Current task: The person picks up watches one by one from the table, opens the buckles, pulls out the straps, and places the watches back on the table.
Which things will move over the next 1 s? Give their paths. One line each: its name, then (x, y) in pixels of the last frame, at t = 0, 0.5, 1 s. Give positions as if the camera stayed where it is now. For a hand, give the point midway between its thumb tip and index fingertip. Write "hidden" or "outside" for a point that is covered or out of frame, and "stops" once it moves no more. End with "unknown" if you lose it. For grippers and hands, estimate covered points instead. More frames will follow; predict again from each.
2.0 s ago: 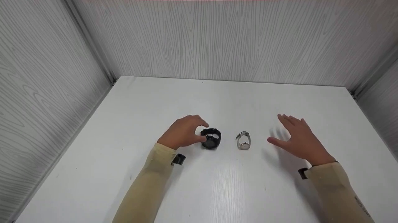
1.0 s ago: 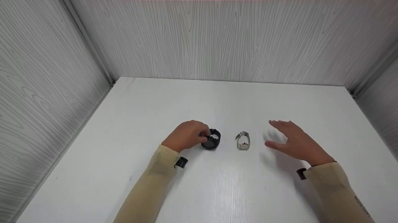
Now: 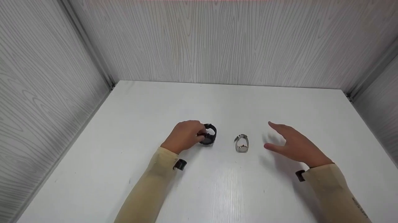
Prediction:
black wristwatch: (208, 137) (210, 130) (212, 124)
left hand: (202, 134) (203, 129) (205, 124)

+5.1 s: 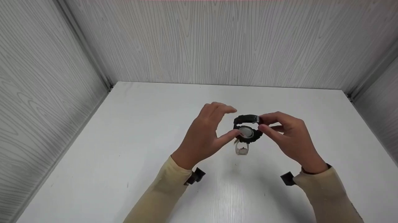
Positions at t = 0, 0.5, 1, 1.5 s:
left hand: (235, 119) (233, 119) (236, 125) (238, 129)

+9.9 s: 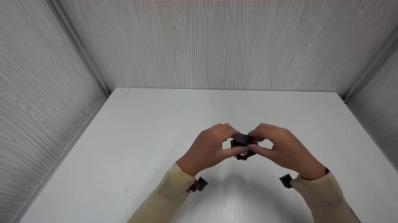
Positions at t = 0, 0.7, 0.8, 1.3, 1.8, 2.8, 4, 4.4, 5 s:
black wristwatch: (243, 146) (243, 151) (243, 150) (243, 150) (244, 154) (243, 153) (242, 153) (240, 156) (240, 159)
right hand: (246, 142) (245, 142) (245, 142) (244, 141) (243, 141) (248, 139) (252, 134) (246, 140) (243, 145)

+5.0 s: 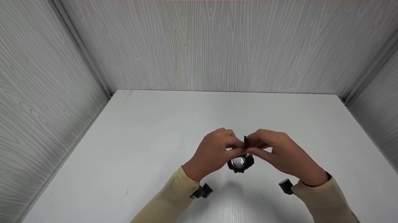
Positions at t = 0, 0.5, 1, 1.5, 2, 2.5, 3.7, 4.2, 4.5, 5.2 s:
black wristwatch: (241, 160) (241, 164) (240, 162) (241, 164) (241, 157) (241, 155) (240, 149) (241, 153) stops
left hand: (244, 148) (240, 149) (238, 146) (236, 149) (244, 143) (245, 145) (244, 140) (242, 144) stops

